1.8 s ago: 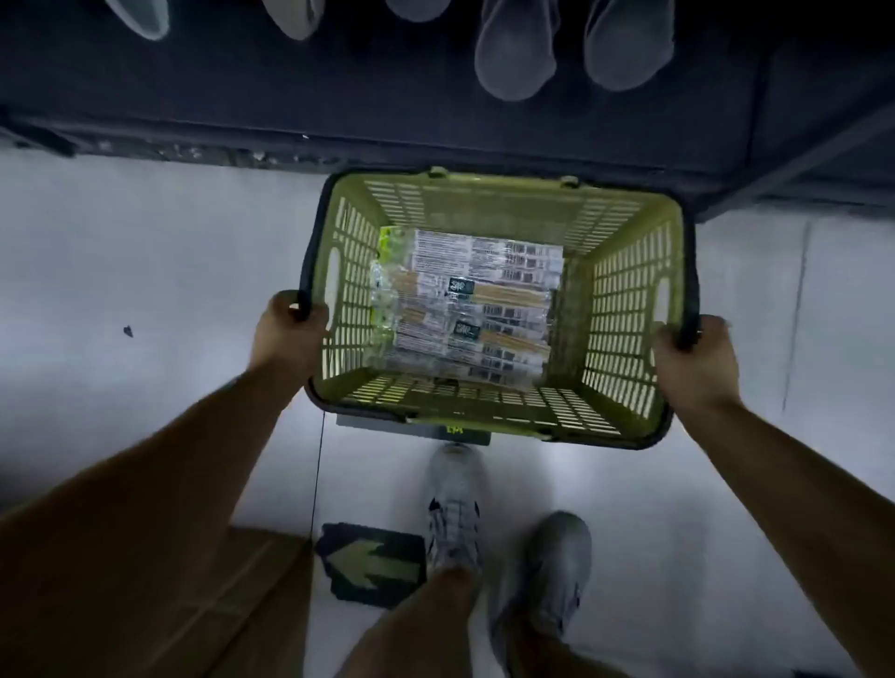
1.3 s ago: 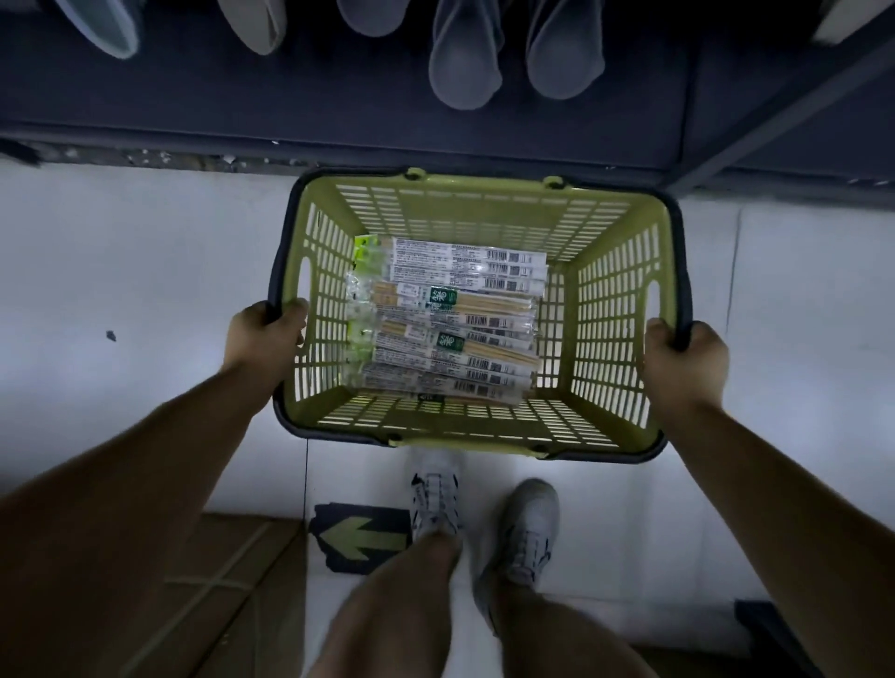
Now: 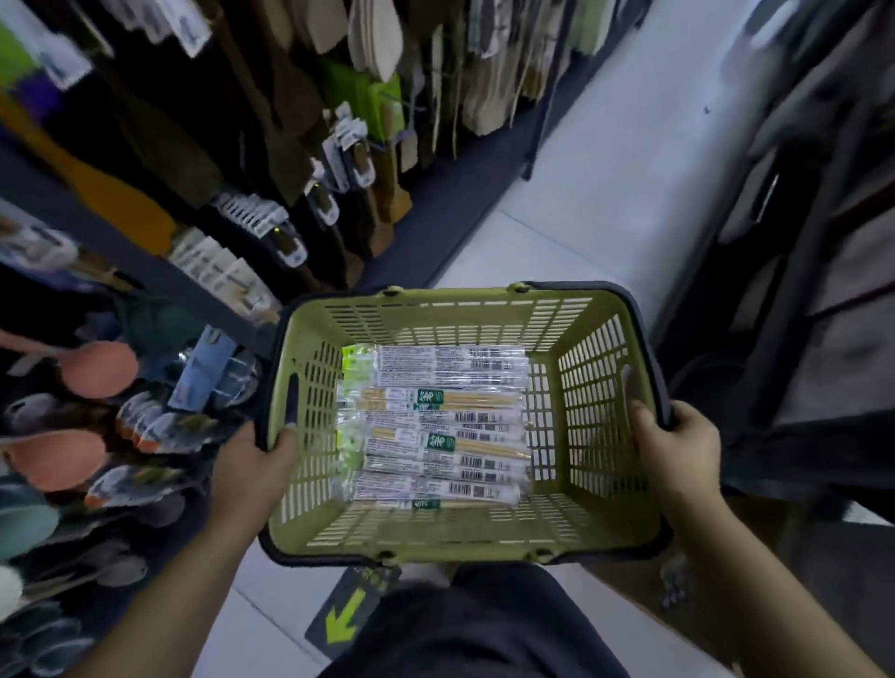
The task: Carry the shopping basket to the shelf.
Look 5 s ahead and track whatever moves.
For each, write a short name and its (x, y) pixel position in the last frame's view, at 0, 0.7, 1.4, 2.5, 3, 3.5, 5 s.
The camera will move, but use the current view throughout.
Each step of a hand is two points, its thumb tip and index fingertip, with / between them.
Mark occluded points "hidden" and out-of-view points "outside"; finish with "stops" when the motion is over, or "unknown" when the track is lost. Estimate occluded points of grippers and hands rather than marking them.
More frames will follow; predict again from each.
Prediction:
green plastic shopping basket: (461, 426) (568, 195) (700, 46) outside outside outside outside
bunch of white chopstick packs: (439, 443) (537, 224) (660, 82) outside outside outside outside
left hand: (291, 424)/(286, 431) (434, 160)/(433, 164) (588, 7)/(578, 22) outside outside outside outside
right hand: (639, 401)/(635, 416) (727, 220)/(717, 244) (842, 67)/(842, 83) outside outside outside outside

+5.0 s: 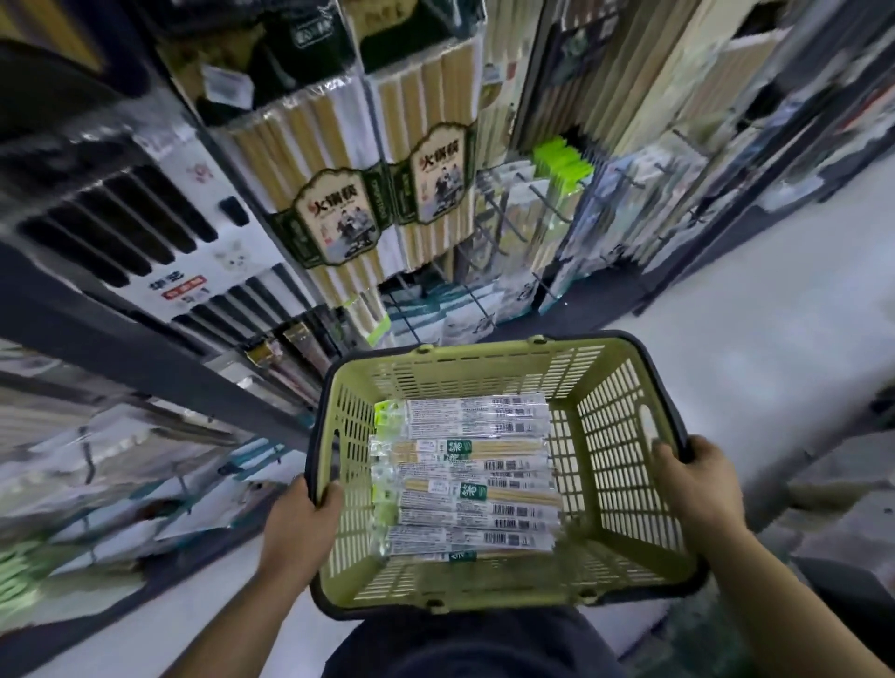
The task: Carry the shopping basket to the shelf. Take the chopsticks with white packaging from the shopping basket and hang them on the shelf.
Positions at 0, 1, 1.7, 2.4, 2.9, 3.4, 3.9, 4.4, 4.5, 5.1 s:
green plastic shopping basket: (501, 477) (527, 441) (523, 457) (499, 443) (492, 437) (497, 433) stops
bunch of white chopstick packs: (471, 492) (509, 455) (519, 476) (494, 461) (492, 459) (489, 458) (492, 462) (476, 447) (468, 452) (441, 473)
left hand: (333, 481)/(325, 499) (403, 493)/(406, 514) (447, 506)/(453, 524) (438, 481)/(443, 491) (435, 477)/(437, 482) (438, 473)/(437, 482) (438, 472)/(435, 480) (455, 457)/(447, 463) (466, 448)/(462, 454) (436, 464)/(437, 465)
right hand: (660, 442)/(659, 457) (633, 362)/(643, 378) (597, 398)/(606, 408) (559, 405)/(565, 411) (543, 400)/(545, 384) (495, 460)/(486, 450) (495, 467)/(490, 459) (482, 453)/(485, 450) (476, 460)/(480, 457) (484, 456)/(473, 434)

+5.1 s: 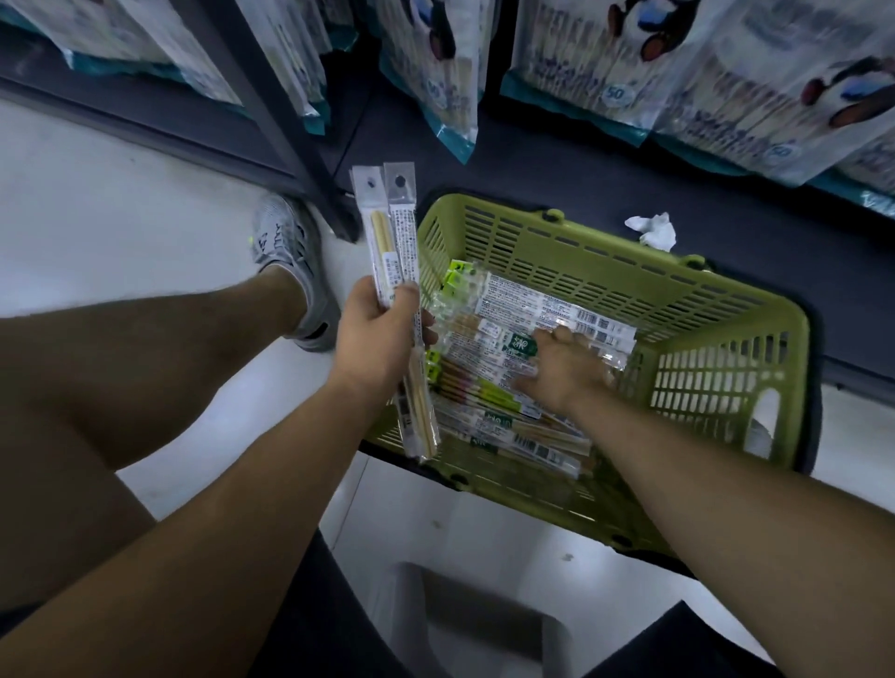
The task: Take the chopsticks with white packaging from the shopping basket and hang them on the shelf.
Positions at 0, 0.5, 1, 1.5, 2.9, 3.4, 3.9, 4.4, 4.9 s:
bunch of white chopstick packs: (400, 310) (402, 317) (441, 311) (411, 324) (406, 337) (388, 329) (378, 328) (384, 327) (389, 333)
left hand: (407, 284)/(408, 289) (411, 285)/(410, 290) (468, 290)/(449, 286) (427, 301)/(424, 305) (429, 293)/(419, 299) (411, 295)/(397, 291) (400, 296)/(387, 293) (405, 293)/(393, 291) (408, 295)/(395, 292)
right hand: (512, 382)/(534, 335) (525, 376)/(539, 362) (453, 346)/(472, 340) (531, 343)/(547, 306) (429, 319)/(428, 346) (488, 383)/(508, 373) (501, 394)/(511, 366) (508, 380)/(519, 360) (509, 394)/(523, 393)

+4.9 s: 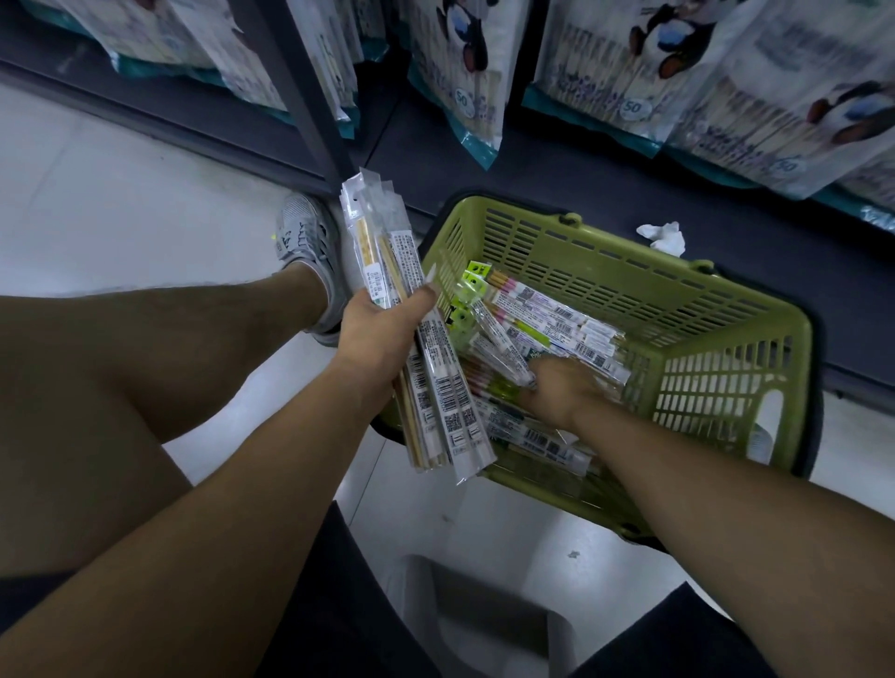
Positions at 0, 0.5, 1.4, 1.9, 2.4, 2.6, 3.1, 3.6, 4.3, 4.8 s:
bunch of white chopstick packs: (414, 324) (477, 310) outside hidden hidden hidden hidden hidden hidden hidden
left hand: (434, 288)/(420, 287) (519, 241)/(511, 224) unknown
right hand: (521, 391)/(535, 390) (577, 305)/(567, 295) unknown

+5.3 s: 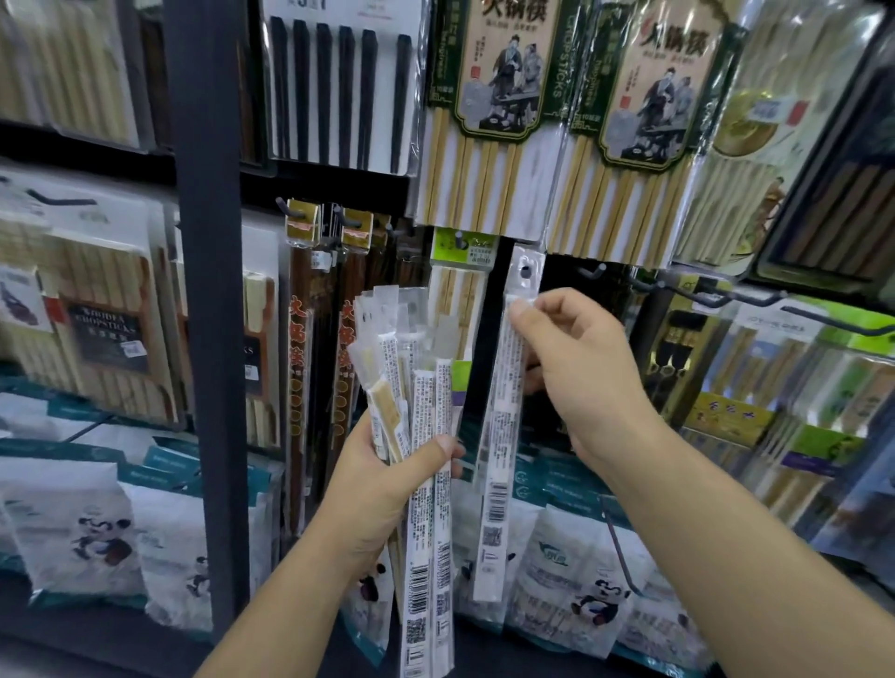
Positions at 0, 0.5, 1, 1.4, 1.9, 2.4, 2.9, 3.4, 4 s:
white chopstick pack: (505, 426) (517, 416) (504, 409) (502, 338) (502, 338) hidden hidden hidden hidden
white chopstick pack: (442, 503) (437, 496) (436, 500) (442, 506) (454, 500) (484, 453) (501, 411) (494, 399) (510, 328)
left hand: (454, 443)/(436, 420) (443, 440)/(425, 414) (445, 437)/(427, 413) (450, 437)/(441, 413) (462, 442)/(444, 396) (444, 438)/(422, 401) (439, 440)/(416, 402) (436, 442)/(416, 405) (440, 442)/(425, 403)
right hand: (514, 303)/(514, 330) (527, 266)/(527, 310) (522, 276)/(532, 322) (457, 346)/(470, 366) (440, 382)/(459, 380) (498, 323)/(505, 344) (537, 261)/(529, 305) (529, 273)/(536, 322) (452, 352)/(451, 376)

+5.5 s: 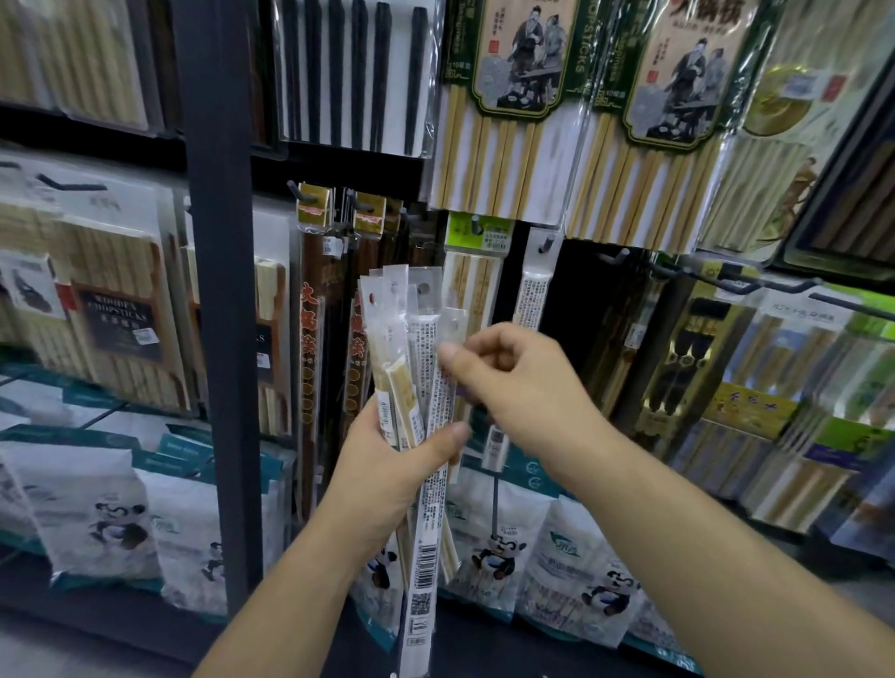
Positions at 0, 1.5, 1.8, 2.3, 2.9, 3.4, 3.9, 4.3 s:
bunch of white chopstick packs: (413, 447) (403, 436) (404, 432) (409, 434) (409, 443) (410, 442) (406, 443) (402, 446)
white chopstick pack: (431, 496) (516, 372) (509, 334) (509, 334) hidden hidden hidden hidden
white chopstick pack: hidden (425, 471) (432, 476) (460, 457) (515, 395) (510, 351) (508, 379) (508, 379)
white chopstick pack: hidden hidden hidden hidden hidden hidden (477, 392) (527, 405)
left hand: (470, 427)/(449, 384) (434, 407)/(430, 399) (446, 408)/(447, 393) (465, 409)/(452, 385) (443, 421)/(441, 406) (449, 418)/(451, 406) (442, 420)/(448, 394) (440, 428)/(444, 399)
right hand: (440, 343)/(457, 359) (548, 270)/(544, 307) (488, 320)/(484, 344) (492, 310)/(487, 334) (558, 255)/(551, 288) (528, 281)/(534, 317) (503, 284)/(489, 316) (563, 249)/(562, 295)

